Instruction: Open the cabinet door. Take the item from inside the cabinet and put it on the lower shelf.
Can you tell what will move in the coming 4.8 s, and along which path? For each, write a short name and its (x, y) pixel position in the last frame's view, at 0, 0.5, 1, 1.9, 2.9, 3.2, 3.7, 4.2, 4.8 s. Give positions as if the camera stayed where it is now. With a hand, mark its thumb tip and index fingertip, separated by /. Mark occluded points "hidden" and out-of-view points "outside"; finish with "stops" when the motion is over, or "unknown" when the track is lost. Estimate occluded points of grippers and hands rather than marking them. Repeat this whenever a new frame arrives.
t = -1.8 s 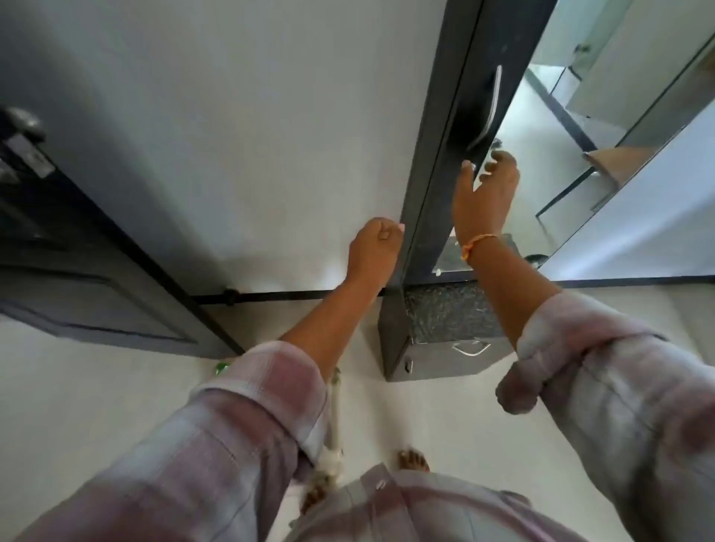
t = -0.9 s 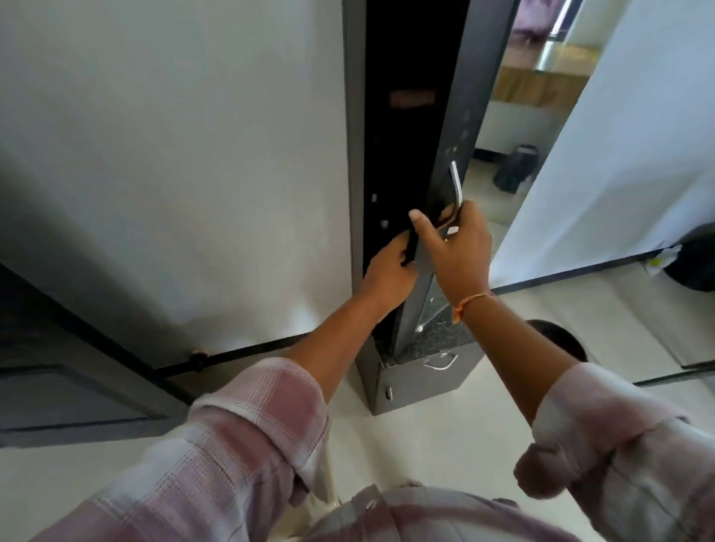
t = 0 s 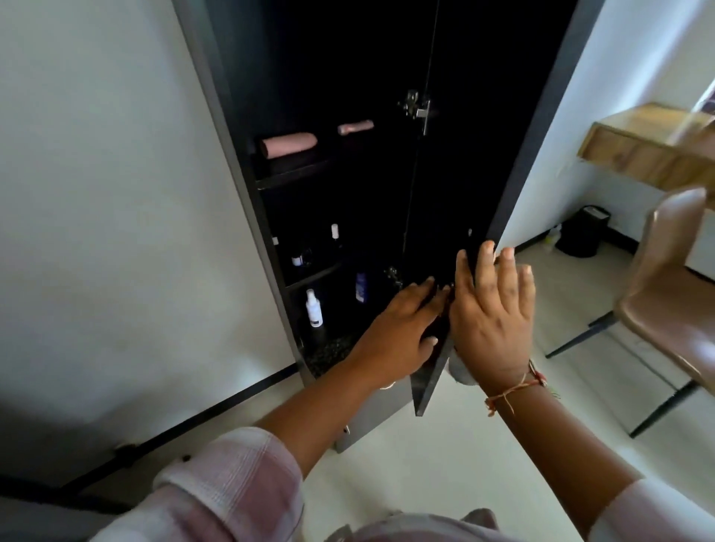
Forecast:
black mirrored cabinet door: (486, 145) (518, 148) (526, 153) (529, 150) (441, 251) stops
peach-pink bottle: (288, 144) (288, 144) (288, 144) (288, 144) (302, 136) (297, 141) (304, 133) (317, 228) (319, 338)
small light pink container: (355, 127) (355, 127) (355, 127) (355, 127) (349, 127) (345, 131) (341, 125) (351, 224) (344, 337)
left hand: (439, 334)/(448, 281) (485, 308)/(488, 241) (518, 298)/(529, 225) (515, 277)/(519, 215) (313, 142)/(300, 133) (305, 146)/(290, 138) (313, 134)/(298, 122) (330, 228)/(317, 219) (322, 344)/(321, 337)
right hand: (466, 288)/(472, 251) (537, 287)/(548, 240) (570, 272)/(590, 227) (539, 255)/(571, 219) (351, 137)/(353, 123) (346, 135)/(345, 128) (342, 125)/(343, 125) (349, 230)/(347, 218) (344, 335)/(346, 336)

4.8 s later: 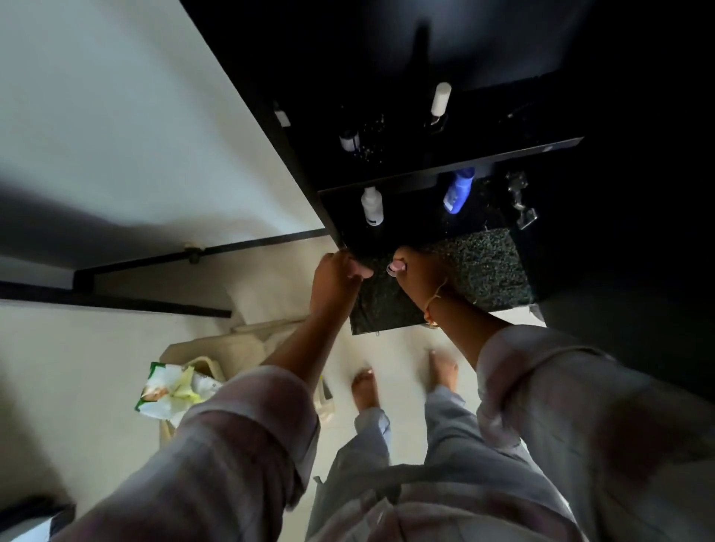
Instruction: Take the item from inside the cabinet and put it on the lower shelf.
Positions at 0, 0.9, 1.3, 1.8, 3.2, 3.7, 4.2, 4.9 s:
peach-pink bottle: (356, 268) (365, 263) (367, 271) (366, 269) (363, 284) stops
small dark bottle with black cap: (349, 136) (349, 136) (349, 136) (349, 136) (359, 114) (374, 152) (362, 300) (360, 297)
nail polish bottle with white cap: (439, 106) (439, 106) (439, 106) (439, 106) (443, 107) (437, 141) (410, 290) (392, 292)
left hand: (358, 278)/(361, 267) (372, 264)/(354, 253) (363, 259)/(348, 250) (366, 272)/(349, 257) (359, 124)/(353, 89) (370, 147)/(370, 140) (360, 302)/(360, 299) (359, 299)/(363, 292)
right hand: (397, 267)/(399, 269) (383, 266)/(387, 262) (385, 268)/(391, 261) (387, 279)/(391, 264) (437, 117)/(438, 97) (421, 150)/(430, 133) (406, 296)/(406, 283) (394, 294)/(390, 287)

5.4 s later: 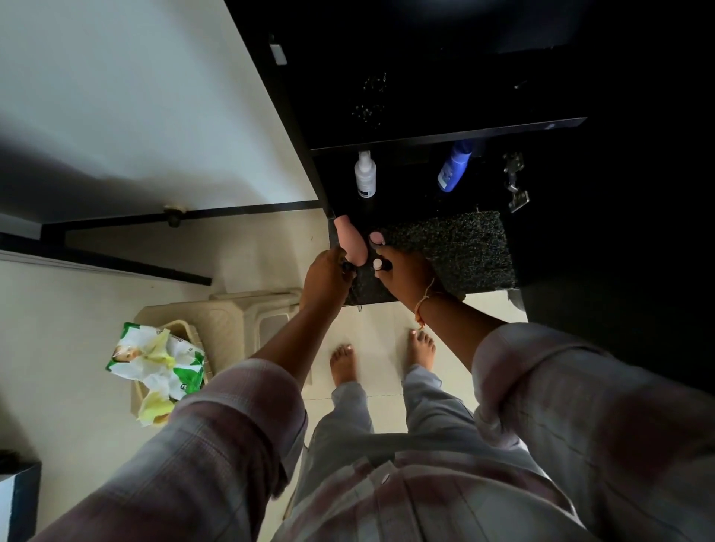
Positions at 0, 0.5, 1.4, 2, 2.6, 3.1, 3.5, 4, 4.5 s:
black and red bottle: hidden hidden hidden hidden hidden hidden (401, 142) (336, 296) (349, 284)
pink Pond's tube: hidden hidden hidden hidden hidden hidden (488, 162) (423, 276) (402, 265)
left hand: (354, 272)/(349, 258) (372, 204)/(349, 168) unknown
right hand: (377, 271)/(377, 244) (391, 213)/(404, 188) unknown

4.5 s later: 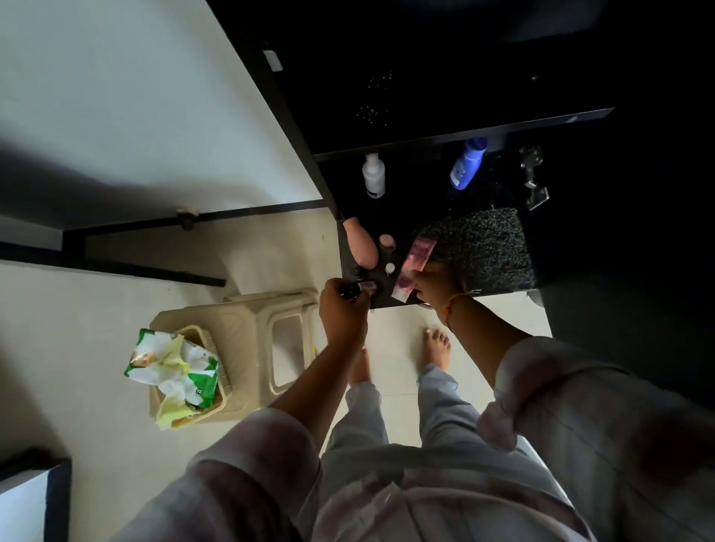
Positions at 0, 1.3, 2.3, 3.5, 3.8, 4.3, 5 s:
black and red bottle: (359, 289) (375, 288) stops
lip balm stick with orange cap: hidden hidden hidden hidden hidden (487, 254) (408, 222)
left hand: (367, 290)/(355, 288) (380, 293)/(345, 277) unknown
right hand: (410, 277)/(408, 275) (419, 263)/(429, 256) unknown

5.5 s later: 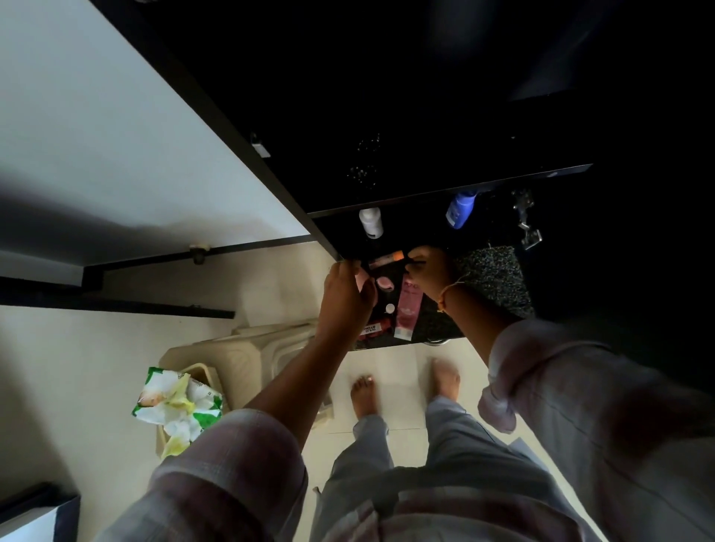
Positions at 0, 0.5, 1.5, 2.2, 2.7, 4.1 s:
small white bottle: (371, 222) (376, 222) (382, 240) (391, 254) (398, 255) (394, 259)
blue lotion bottle: (460, 209) (461, 209) (433, 247) (430, 256) (425, 256) (423, 262)
left hand: (368, 280)/(360, 263) (383, 234)/(365, 200) (376, 233)/(377, 216) (387, 242)/(390, 224) (407, 252)/(398, 241) (396, 298)/(367, 266)
right hand: (409, 268)/(409, 259) (442, 213)/(474, 199) (425, 253)/(436, 243) (425, 260)/(434, 243) (421, 265)/(429, 246) (432, 290)/(455, 269)

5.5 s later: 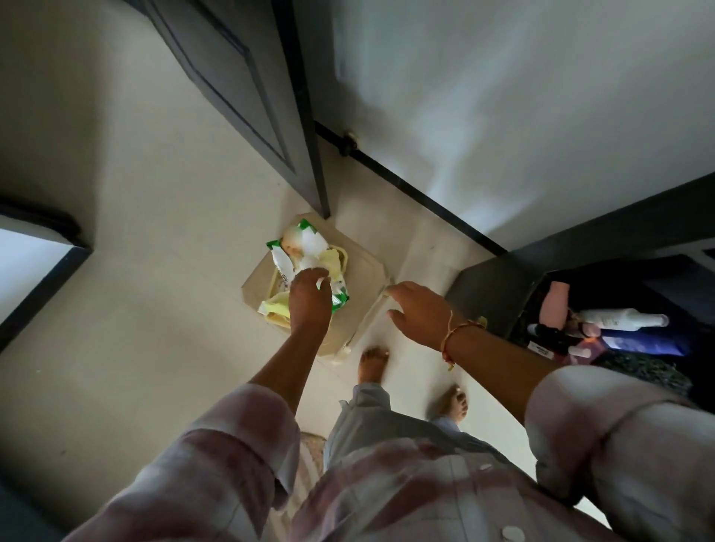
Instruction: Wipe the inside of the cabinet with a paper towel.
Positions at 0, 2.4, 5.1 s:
white paper towel: hidden (662, 435) (670, 414)
left hand: (325, 278)/(327, 272) (561, 435)/(581, 401) (574, 428)/(591, 395)
right hand: (390, 308)/(387, 286) (644, 448)/(648, 431) (671, 412)/(664, 411)

